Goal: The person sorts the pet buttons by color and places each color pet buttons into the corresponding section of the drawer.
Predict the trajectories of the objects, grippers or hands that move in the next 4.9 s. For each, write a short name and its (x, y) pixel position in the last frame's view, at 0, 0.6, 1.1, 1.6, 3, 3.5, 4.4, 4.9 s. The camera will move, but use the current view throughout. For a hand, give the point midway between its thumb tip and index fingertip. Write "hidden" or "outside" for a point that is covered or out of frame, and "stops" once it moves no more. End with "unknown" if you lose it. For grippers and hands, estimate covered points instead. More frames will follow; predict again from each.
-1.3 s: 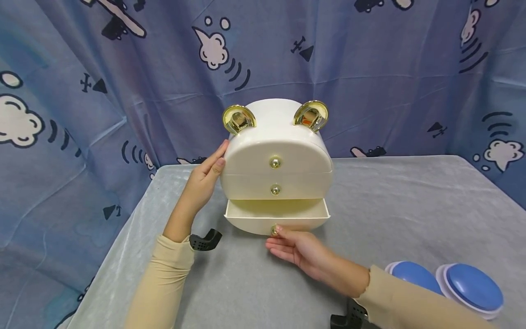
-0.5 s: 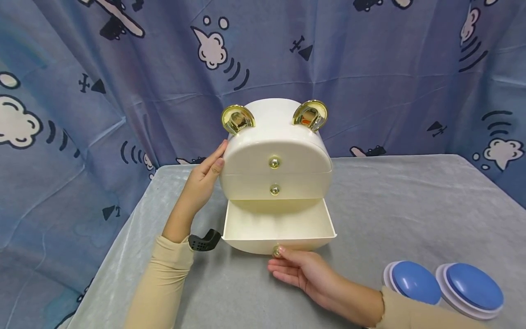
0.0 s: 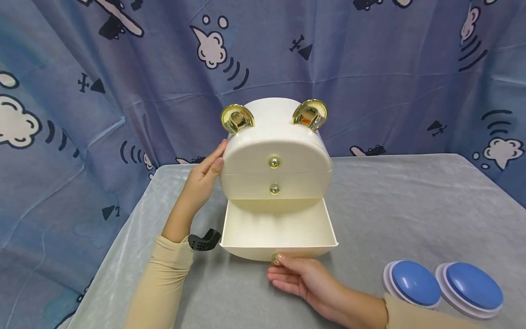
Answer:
blue pet button: (413, 285) (413, 285) (413, 285) (413, 285) (413, 285) (413, 287) (412, 288) (393, 256)
right hand: (283, 259) (282, 268) (301, 281) (385, 230) (430, 261) (422, 272) (417, 282) (400, 241)

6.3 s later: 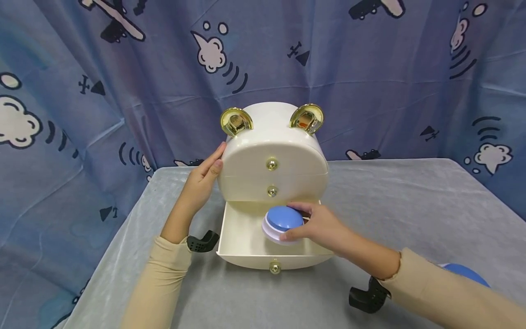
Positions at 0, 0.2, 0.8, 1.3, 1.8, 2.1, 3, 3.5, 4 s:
blue pet button: (284, 224) (278, 225) (272, 221) stops
right hand: (291, 221) (286, 221) (280, 218) (280, 212) (282, 212) (287, 219) (334, 226) (376, 227) (424, 235)

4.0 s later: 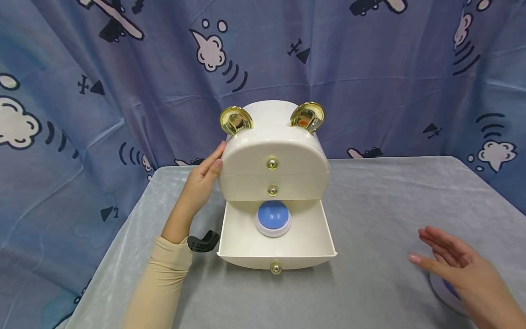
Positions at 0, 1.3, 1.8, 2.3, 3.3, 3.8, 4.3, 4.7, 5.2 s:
blue pet button: (448, 291) hidden (464, 288) (451, 272) (335, 217) (308, 222) (300, 227) (300, 232) (297, 235)

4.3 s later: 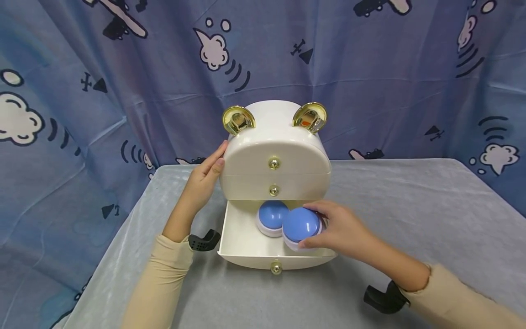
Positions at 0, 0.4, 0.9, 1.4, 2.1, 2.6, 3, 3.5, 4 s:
blue pet button: (302, 228) (301, 232) (298, 236) stops
right hand: (308, 225) (307, 231) (305, 236) (302, 236) (299, 253) (294, 288) (286, 283) (283, 268) (281, 263)

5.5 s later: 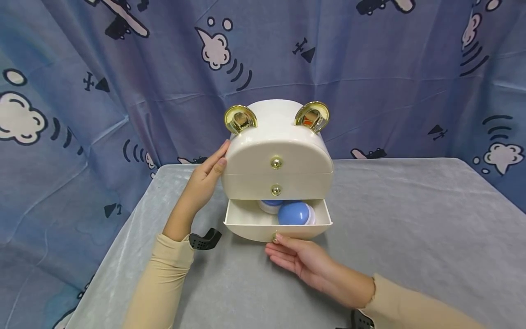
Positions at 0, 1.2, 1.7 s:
cream drawer with gold knob: (277, 221) (276, 209) hidden
right hand: (283, 236) (282, 214) unknown

